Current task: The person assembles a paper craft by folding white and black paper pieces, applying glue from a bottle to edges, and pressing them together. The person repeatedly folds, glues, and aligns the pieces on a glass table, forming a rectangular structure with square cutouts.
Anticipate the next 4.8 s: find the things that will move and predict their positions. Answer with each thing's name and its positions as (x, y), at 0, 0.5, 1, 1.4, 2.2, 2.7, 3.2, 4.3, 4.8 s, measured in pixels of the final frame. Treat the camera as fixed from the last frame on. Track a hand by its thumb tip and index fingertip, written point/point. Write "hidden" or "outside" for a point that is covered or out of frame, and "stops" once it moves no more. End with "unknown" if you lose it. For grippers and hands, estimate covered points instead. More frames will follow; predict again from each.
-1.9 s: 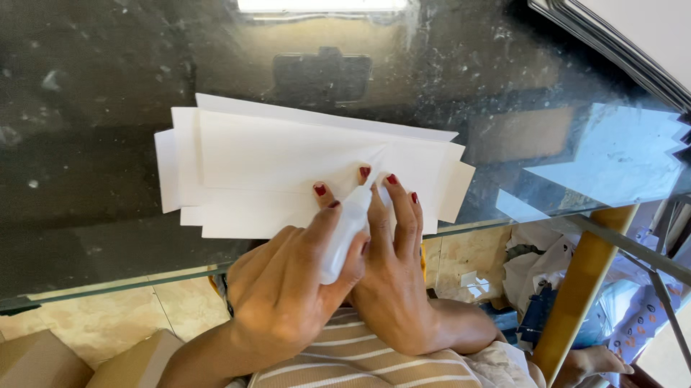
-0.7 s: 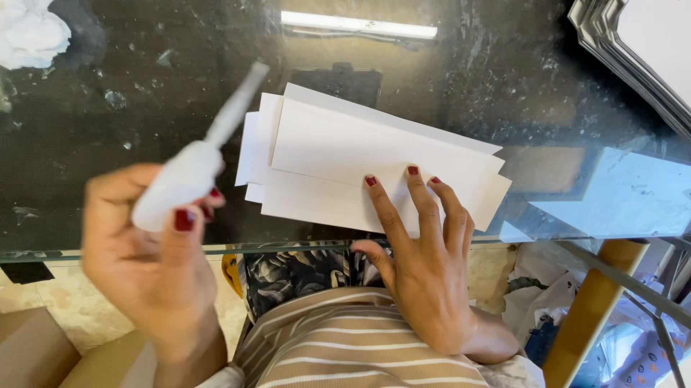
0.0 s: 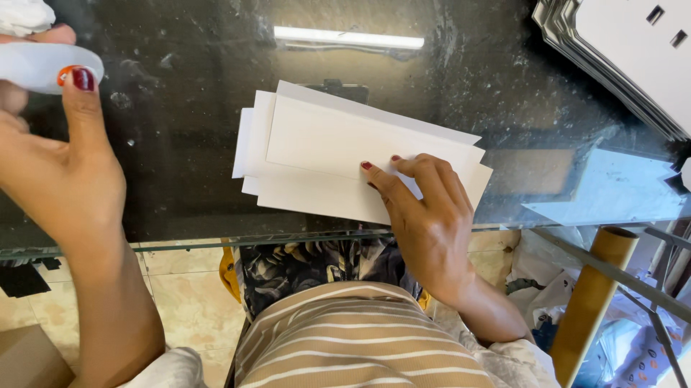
white glue bottle with orange label: (41, 67) (63, 62) stops
white and black card blank with square cutouts and a black flap: (360, 160) (365, 163) (356, 158) (353, 153) (359, 152) (357, 160) (359, 154) (372, 164) (382, 197)
white card blank with square cutouts: hidden hidden hidden hidden (378, 109) (378, 109) (378, 109) (397, 115) (476, 128)
left hand: (68, 61)/(49, 50) (227, 173)/(205, 169) (275, 132)/(320, 85) (274, 130)/(317, 92) (397, 175)/(377, 130) (347, 163)/(306, 108) (470, 215)/(425, 151) (328, 141)/(347, 99) (309, 188)/(331, 137)
right hand: (372, 173)/(372, 167) (382, 170)/(379, 166) (381, 163)/(417, 144) (385, 160)/(395, 115) (391, 160)/(392, 130) (398, 181)/(436, 142) (426, 173)/(443, 150) (450, 129)/(453, 123) (590, 122)/(582, 111)

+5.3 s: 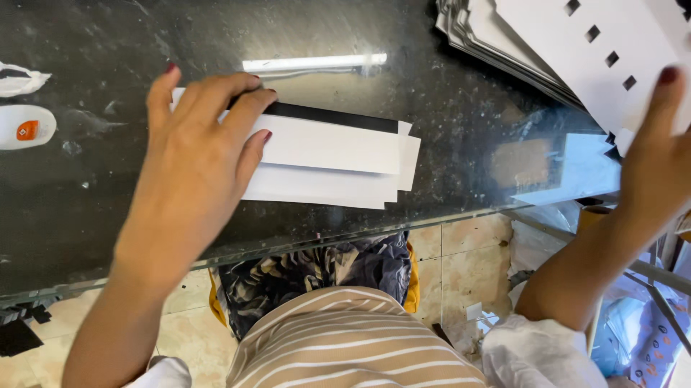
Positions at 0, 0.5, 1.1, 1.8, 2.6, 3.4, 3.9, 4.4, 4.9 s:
white and black card blank with square cutouts and a black flap: (297, 151) (292, 151) (289, 152) (293, 150) (291, 149) (285, 147) (294, 137) (295, 145) (295, 147)
white card blank with square cutouts: (473, 104) (567, 59) stops
left hand: (258, 134)/(268, 94) (326, 159)/(329, 120) (258, 137)/(258, 119) (273, 127)/(274, 129) (287, 128)/(278, 137) (187, 116)/(191, 81) (371, 149)/(384, 124) (247, 122)/(247, 82) (239, 144)/(252, 135)

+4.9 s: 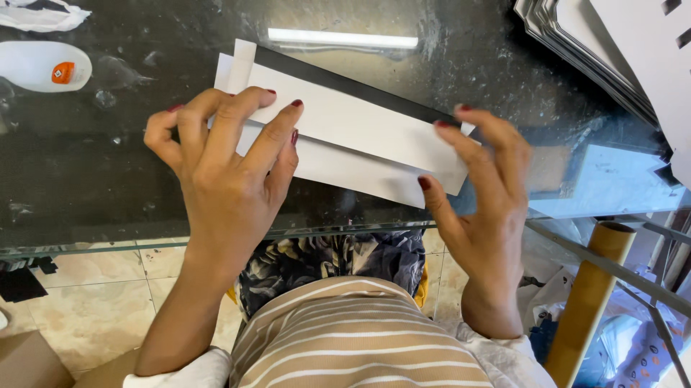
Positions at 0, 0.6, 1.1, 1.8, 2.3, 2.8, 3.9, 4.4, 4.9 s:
white glue bottle with orange label: (41, 65) (41, 65) (41, 65) (41, 65) (41, 65) (42, 74) (288, 167) (269, 159) (275, 159)
white and black card blank with square cutouts and a black flap: (343, 127) (339, 128) (338, 130) (337, 126) (336, 123) (334, 123) (327, 126) stops
left hand: (282, 116)/(300, 108) (267, 137)/(280, 123) (311, 142)/(314, 122) (317, 125)/(312, 113) (42, 119)/outside (57, 93)/(36, 65) (296, 172)/(273, 152) (279, 163)/(250, 145) (288, 162)/(257, 146)
right hand: (422, 168)/(436, 128) (353, 149)/(348, 105) (349, 130)/(346, 104) (347, 87)/(344, 76) (350, 79)/(348, 74) (352, 79)/(351, 74) (357, 82)/(350, 74) stops

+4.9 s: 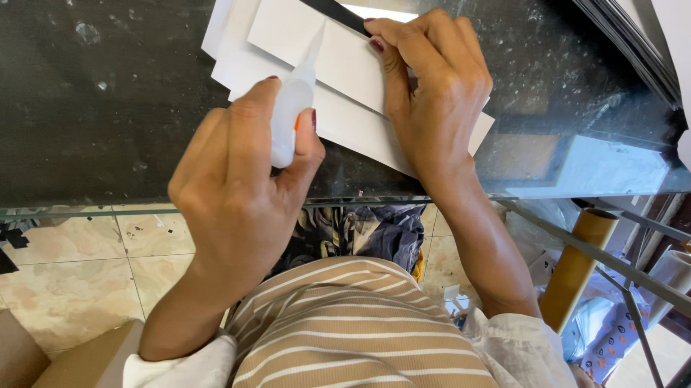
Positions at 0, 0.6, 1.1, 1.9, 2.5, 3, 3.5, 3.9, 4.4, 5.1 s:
white glue bottle with orange label: (292, 110) (338, 122) (325, 128) outside outside stops
white and black card blank with square cutouts and a black flap: (343, 81) (343, 81) (346, 83) (348, 80) (360, 79) (362, 80) (377, 70) (378, 68) (383, 65) (387, 69)
left hand: (310, 111)/(276, 88) (347, 127)/(325, 105) (329, 137)/(310, 109) outside (355, 73)/(352, 16) (333, 73)/(321, 15) (300, 57)/(337, 42) (322, 80)/(376, 23) (372, 33)/(359, 3) (405, 29)/(391, 25)
right hand: (384, 27)/(375, 23) (389, 27)/(373, 20) (399, 24)/(380, 20) (391, 63)/(368, 46) (402, 74)/(386, 58) (377, 120)/(407, 37) (440, 37)/(438, 8) (435, 31)/(424, 19) (491, 98)/(453, 68) (442, 89)/(428, 47)

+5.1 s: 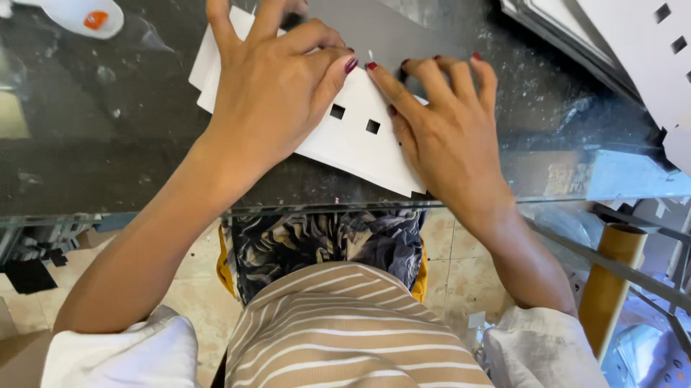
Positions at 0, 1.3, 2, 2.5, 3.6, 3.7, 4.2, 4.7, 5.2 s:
white and black card blank with square cutouts and a black flap: (343, 88) (340, 88) (343, 81) (361, 78) (361, 118) (360, 125) (361, 109) (337, 110) (337, 114)
left hand: (349, 54)/(343, 52) (289, 47)/(284, 22) (424, 126)/(420, 95) (289, 47)/(286, 15) (273, 123)/(270, 76) (259, 110)/(275, 69) (261, 91)/(298, 62) (295, 138)/(301, 123) (281, 145)/(300, 123)
right hand: (396, 103)/(376, 68) (428, 121)/(410, 95) (430, 117)/(480, 35) (474, 110)/(457, 112) (338, 249)/(333, 213) (342, 248)/(329, 233) (339, 179)/(331, 144) (324, 195)/(319, 147) (352, 197)/(344, 144)

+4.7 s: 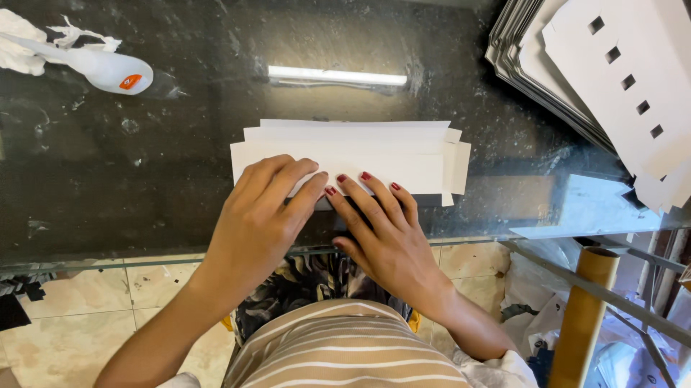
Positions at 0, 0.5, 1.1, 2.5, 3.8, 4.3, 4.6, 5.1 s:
white and black card blank with square cutouts and a black flap: (351, 162) (350, 165) (357, 172) (334, 183) (324, 182) (332, 186) (325, 185) (347, 157)
left hand: (312, 188)/(320, 176) (297, 193)/(318, 175) (308, 179)/(325, 124) (338, 184)/(316, 151) (396, 218)/(380, 179) (392, 227)/(381, 194) (415, 256)/(420, 220) (382, 243)/(414, 226)
right hand: (334, 238)/(332, 195) (362, 241)/(355, 191) (381, 181)/(405, 132) (391, 246)/(394, 213) (384, 254)/(391, 222) (360, 179)/(324, 148) (356, 182)/(321, 147) (385, 162)/(374, 127)

